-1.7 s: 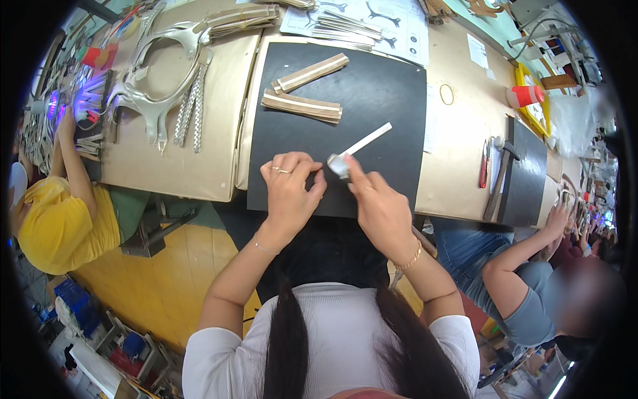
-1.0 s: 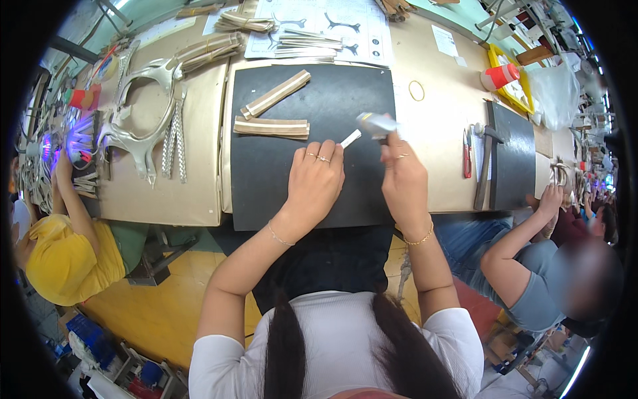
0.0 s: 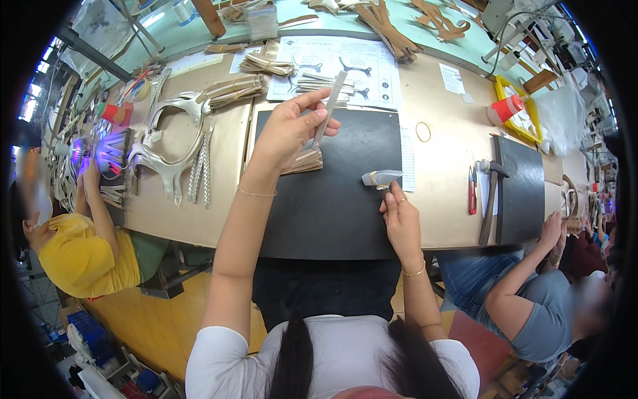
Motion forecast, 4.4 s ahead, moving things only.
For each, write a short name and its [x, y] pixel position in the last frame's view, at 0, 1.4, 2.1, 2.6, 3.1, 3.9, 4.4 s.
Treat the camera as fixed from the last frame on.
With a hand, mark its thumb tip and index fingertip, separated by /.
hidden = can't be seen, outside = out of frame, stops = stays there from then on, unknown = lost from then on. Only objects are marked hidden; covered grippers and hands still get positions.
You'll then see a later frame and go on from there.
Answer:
small silver-headed hammer: [384, 181] [376, 182] [375, 179] [382, 165] [358, 163] [366, 207] [359, 206]
silver strip with tan backing: hidden hidden [322, 164] [328, 172] [326, 199] [342, 211] [346, 209]
tan strip with white stripe: hidden [308, 127] [326, 151] stops
left hand: [325, 111]/[332, 98] [304, 133]/[299, 130] [322, 171]/[335, 153] [328, 169]/[336, 161] [340, 188]/[343, 159] [337, 216]/[344, 209] [338, 215]/[342, 208]
right hand: [387, 194]/[388, 177] [382, 193]/[382, 178] [381, 192]/[383, 175] [386, 180]/[387, 163] [367, 177]/[368, 155] [374, 222]/[373, 197] [368, 221]/[366, 195]

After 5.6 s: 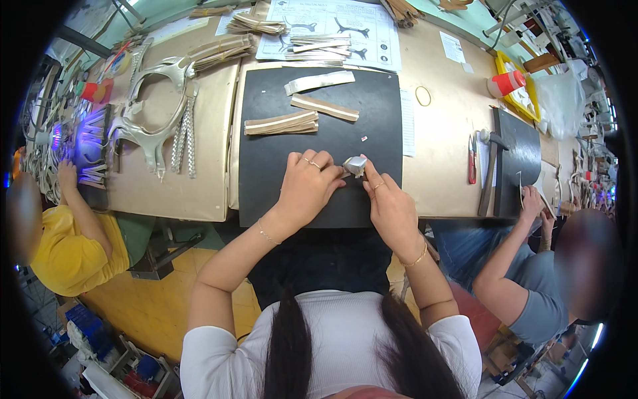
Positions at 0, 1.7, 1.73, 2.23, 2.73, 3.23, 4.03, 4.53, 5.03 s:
small silver-headed hammer: [356, 167] [365, 173] [365, 174] [356, 166] [360, 165] [350, 171] [353, 175] [345, 175] [341, 174]
silver strip with tan backing: [341, 174] [335, 178] [334, 179] [334, 178] [336, 175] [332, 178] [330, 179] [323, 185] [322, 184]
left hand: [341, 182]/[340, 172] [339, 177]/[337, 176] [339, 175]/[336, 175] [340, 177]/[336, 174] [336, 177]/[332, 178] [336, 178]/[333, 178] [331, 181]/[328, 180] [325, 186]/[324, 182] [326, 185]/[322, 184]
right hand: [368, 186]/[366, 160] [367, 193]/[368, 161] [367, 193]/[368, 160] [364, 186]/[364, 157] [367, 186]/[367, 156] [359, 190]/[358, 159] [358, 194]/[356, 161] [354, 193]/[352, 164] [355, 194]/[350, 161]

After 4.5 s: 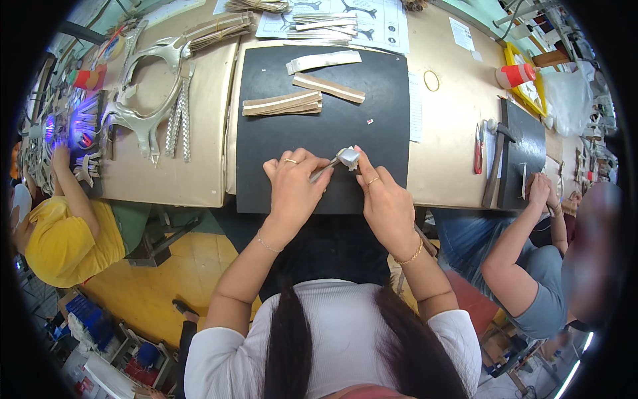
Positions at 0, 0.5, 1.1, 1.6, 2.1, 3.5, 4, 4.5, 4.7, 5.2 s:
small silver-headed hammer: [349, 159] [345, 158] [361, 139] [372, 128] [357, 144] [345, 148] [341, 148] [345, 143] [357, 142] [341, 150]
silver strip with tan backing: [325, 169] [324, 168] [338, 152] [347, 143] [344, 144] [350, 138] [352, 137] [338, 145] [339, 144] [345, 138]
left hand: [327, 170]/[326, 166] [329, 169]/[324, 168] [340, 153]/[337, 150] [338, 153]/[334, 154] [338, 153]/[334, 154] [330, 160]/[326, 158] [328, 162]/[323, 161] [325, 160]/[323, 155] [326, 159]/[322, 157] [322, 161]/[319, 160]
right hand: [358, 178]/[356, 148] [359, 179]/[354, 145] [369, 159]/[369, 129] [381, 152]/[381, 118] [374, 162]/[373, 129] [357, 170]/[354, 139] [359, 171]/[350, 136] [355, 163]/[351, 132] [360, 165]/[360, 131] [352, 171]/[347, 140]

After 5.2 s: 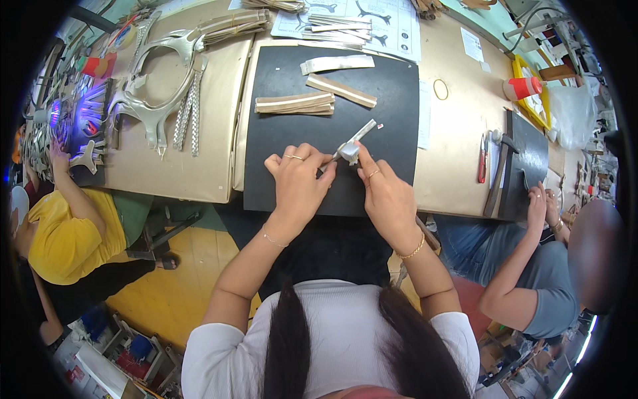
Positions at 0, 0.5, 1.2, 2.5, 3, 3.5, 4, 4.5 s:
small silver-headed hammer: [350, 153] [344, 155] [337, 163] [334, 166] [331, 168] [361, 151] [359, 141] [376, 128]
silver strip with tan backing: [354, 141] [353, 140] [351, 143] [348, 143] [347, 144] [341, 147] [342, 146] [346, 142]
left hand: [331, 163]/[327, 162] [328, 166]/[324, 167] [325, 172]/[321, 171] [318, 184]/[321, 170] [318, 185]/[319, 174] [322, 185]/[323, 168] [335, 181]/[334, 161] [330, 166]/[340, 148]
right hand: [360, 174]/[357, 143] [358, 176]/[353, 141] [352, 183]/[346, 149] [346, 186]/[339, 155] [346, 190]/[338, 154] [365, 176]/[362, 138] [368, 159]/[366, 124] [374, 150]/[375, 117]

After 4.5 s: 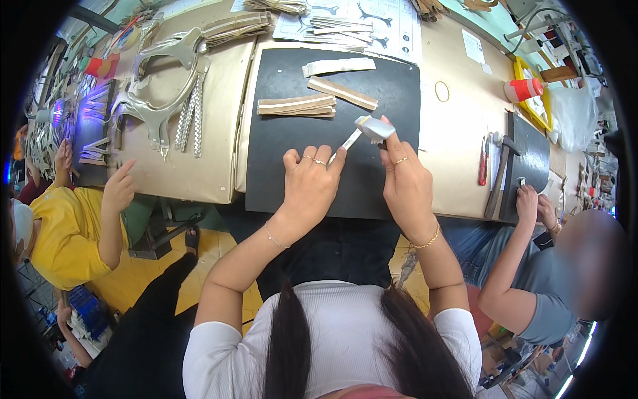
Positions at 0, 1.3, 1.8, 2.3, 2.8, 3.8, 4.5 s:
small silver-headed hammer: [377, 131] [400, 141] [395, 139] [387, 143] [363, 130] [360, 158] [383, 176]
silver strip with tan backing: [348, 144] [356, 35] stops
wide flat silver strip: [339, 66] [339, 66] [358, 61] [338, 130] stops
tan strip with white stripe: [343, 93] [343, 93] [343, 93] [325, 143] [290, 182] [321, 152] [321, 152]
tan strip with white stripe: hidden hidden hidden hidden hidden [184, 142] [347, 174]
left hand: [332, 168]/[342, 150] [345, 57]/[337, 51] [353, 64]/[352, 59] [339, 159]/[341, 154] [302, 191]/[303, 186] [197, 128]/[188, 129] [353, 182]/[354, 168]
right hand: [375, 152]/[376, 119] [403, 157]/[404, 142] [401, 155]/[403, 137] [389, 159]/[394, 134] [368, 147]/[370, 119] [368, 176]/[367, 147] [388, 194]/[390, 165]

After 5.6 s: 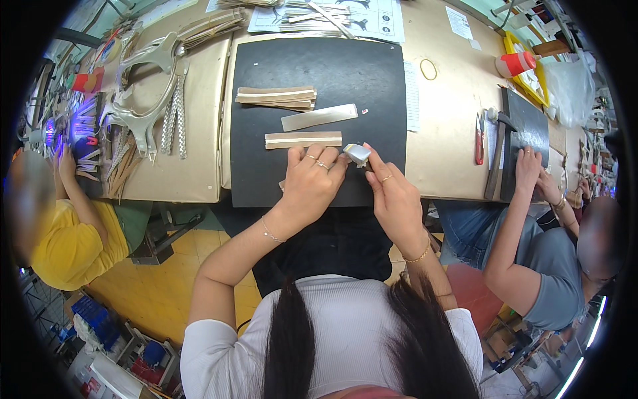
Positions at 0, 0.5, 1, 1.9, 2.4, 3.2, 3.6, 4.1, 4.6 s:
left hand: [342, 168]/[343, 159] [343, 167]/[345, 160] [344, 165]/[342, 160] [339, 161]/[337, 158] [340, 161]/[338, 158] [337, 171]/[334, 165] [337, 165]/[334, 166] [333, 171]/[331, 166] [342, 163]/[339, 161]

